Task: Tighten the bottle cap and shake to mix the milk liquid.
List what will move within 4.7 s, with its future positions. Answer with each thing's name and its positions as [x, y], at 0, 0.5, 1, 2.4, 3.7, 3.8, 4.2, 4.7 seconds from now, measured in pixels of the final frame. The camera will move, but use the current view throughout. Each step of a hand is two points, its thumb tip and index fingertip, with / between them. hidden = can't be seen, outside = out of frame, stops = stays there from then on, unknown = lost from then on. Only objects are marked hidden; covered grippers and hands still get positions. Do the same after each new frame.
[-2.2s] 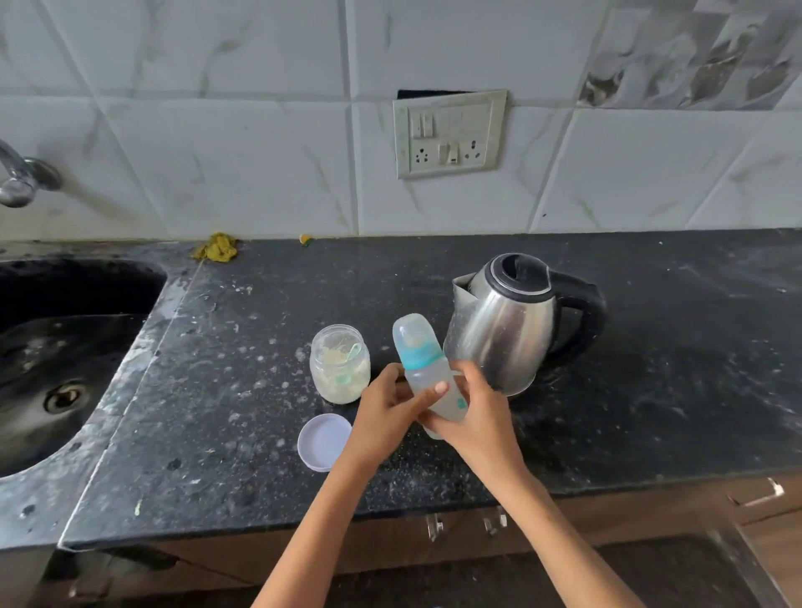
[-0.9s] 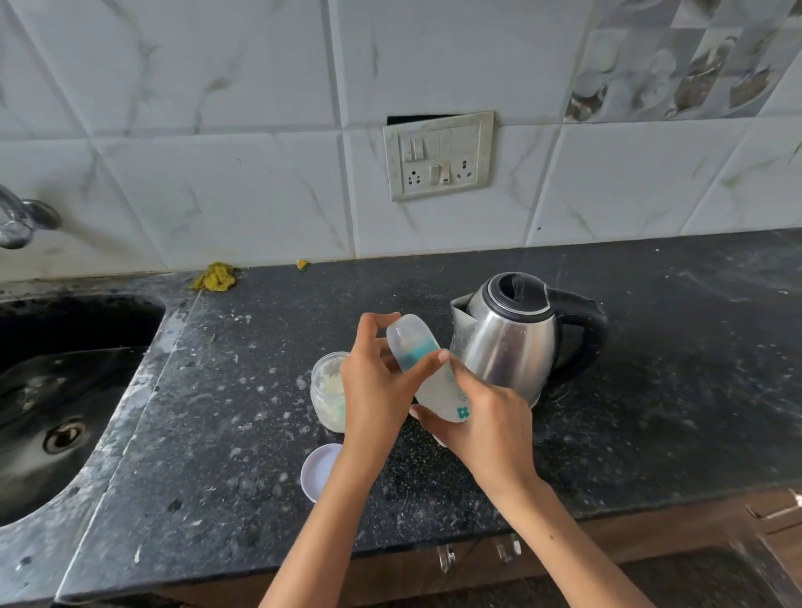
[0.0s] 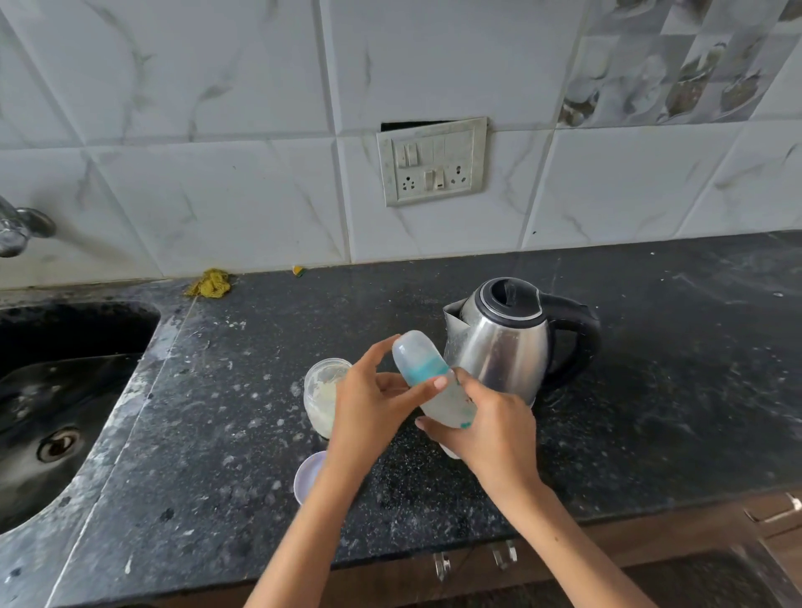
baby bottle with teal ring: [436, 389] [438, 392] [450, 407] [429, 429] [495, 443] [488, 461] [546, 435] [491, 483]
left hand: [442, 377]/[409, 336] [457, 364]/[436, 333] [453, 372]/[458, 340] [424, 389]/[423, 350] [427, 475]/[416, 461] [425, 476]/[415, 464] [429, 481]/[418, 460] [425, 487]/[416, 462]
right hand: [409, 425]/[441, 375] [413, 420]/[424, 381] [443, 439]/[413, 413] [406, 447]/[409, 425] [490, 443]/[524, 399] [487, 458]/[517, 410] [529, 433]/[576, 410] [483, 476]/[526, 434]

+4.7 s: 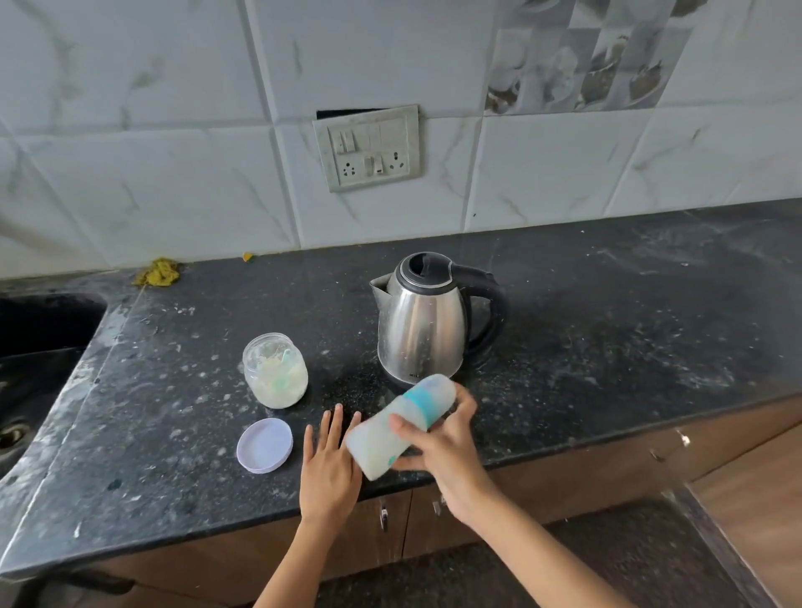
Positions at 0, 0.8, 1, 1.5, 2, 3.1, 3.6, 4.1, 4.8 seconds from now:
baby bottle with teal ring: [401, 426] [411, 411] [404, 400] [437, 381] [426, 388] [371, 438] [417, 422] [396, 418] [396, 415]
right hand: [392, 419]/[435, 385] [414, 388]/[422, 369] [408, 397]/[437, 351] [422, 382]/[469, 351] [414, 390]/[454, 352] [368, 435]/[405, 383] [393, 405]/[420, 386] [390, 410]/[427, 356] [402, 403]/[431, 372]

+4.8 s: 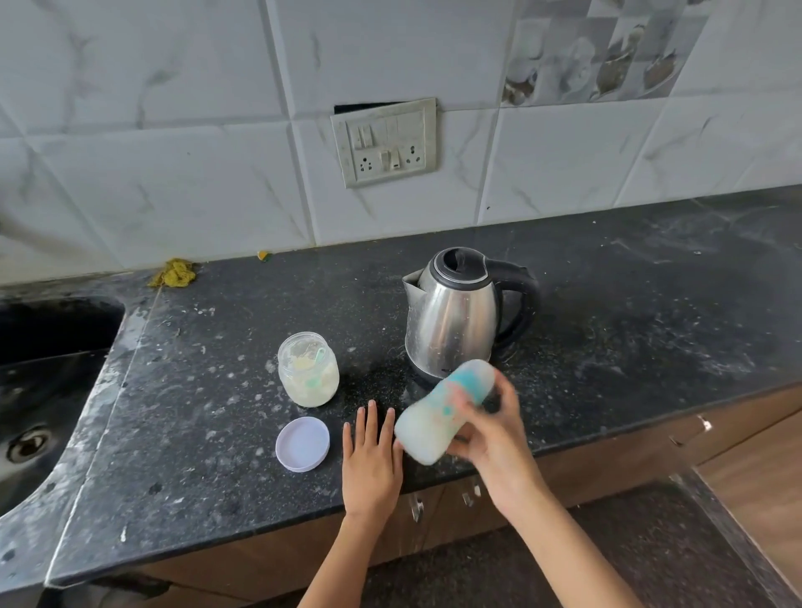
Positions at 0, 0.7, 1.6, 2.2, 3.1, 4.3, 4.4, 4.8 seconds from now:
baby bottle with teal ring: [445, 411] [471, 380] [472, 375] [450, 376] [473, 365] [461, 410] [456, 420] [446, 395]
right hand: [453, 399]/[475, 367] [469, 377]/[505, 345] [479, 362]/[509, 344] [473, 360]/[428, 378] [484, 359]/[487, 346] [439, 374]/[446, 379] [444, 373]/[441, 387] [441, 395]/[479, 329]

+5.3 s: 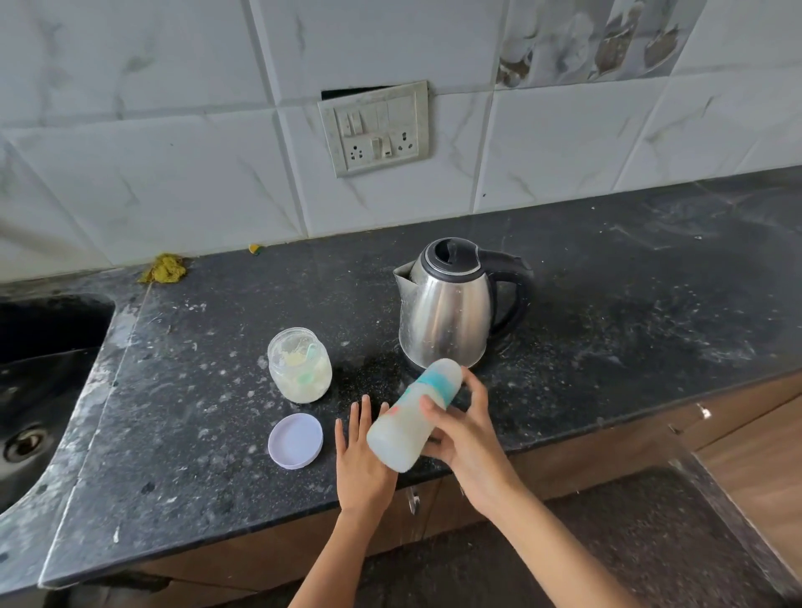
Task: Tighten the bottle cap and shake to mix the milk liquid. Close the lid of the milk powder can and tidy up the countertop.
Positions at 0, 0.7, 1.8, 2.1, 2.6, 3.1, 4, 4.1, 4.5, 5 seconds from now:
baby bottle with teal ring: [415, 415] [446, 398] [465, 370] [393, 426] [462, 377] [417, 384] [376, 356] [377, 349] stops
round lavender jar lid: [294, 440] [294, 440] [294, 440] [294, 440] [294, 440] [294, 440] [294, 440] [294, 440] [300, 435] [286, 410]
left hand: [391, 442]/[384, 417] [390, 430]/[384, 413] [394, 428]/[387, 406] [396, 454]/[393, 433] [390, 431]/[383, 408] [390, 432]/[383, 407] [337, 421]/[313, 398] [334, 428]/[293, 400] [325, 445]/[282, 414] [299, 394]/[292, 391]
right hand: [424, 399]/[453, 364] [452, 387]/[488, 360] [470, 363]/[510, 338] [399, 417]/[438, 371] [465, 373]/[509, 343] [408, 396]/[451, 336] [367, 381]/[398, 338] [374, 398]/[403, 360] [364, 442]/[364, 424] [286, 443]/[301, 381]

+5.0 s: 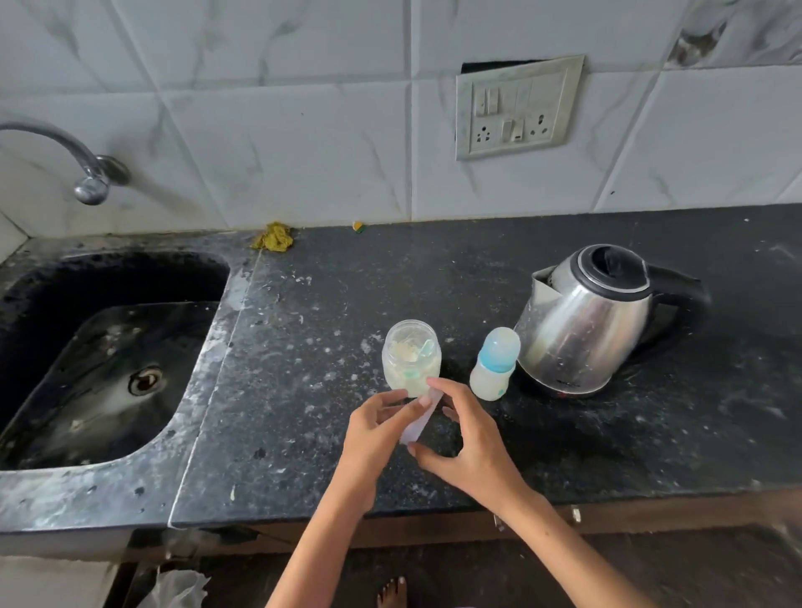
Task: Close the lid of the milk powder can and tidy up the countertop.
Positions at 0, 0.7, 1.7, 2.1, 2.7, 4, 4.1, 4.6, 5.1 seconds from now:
round lavender jar lid: [421, 415] [416, 336] [400, 339] [403, 343] [404, 342] [403, 343] [406, 337] [415, 340] [415, 340]
left hand: [430, 398]/[412, 390] [427, 374]/[406, 324] [431, 378]/[403, 330] [431, 382]/[401, 332] [428, 384]/[401, 338] [431, 386]/[402, 333] [427, 379]/[399, 327] [430, 384]/[403, 327] [433, 390]/[394, 316]
right hand: [410, 446]/[427, 382] [412, 358]/[410, 307] [393, 361]/[400, 323] [404, 369]/[382, 328] [370, 332]/[428, 335] [393, 357]/[414, 329] [390, 355]/[417, 309] [480, 400]/[513, 376] [475, 375]/[500, 360]

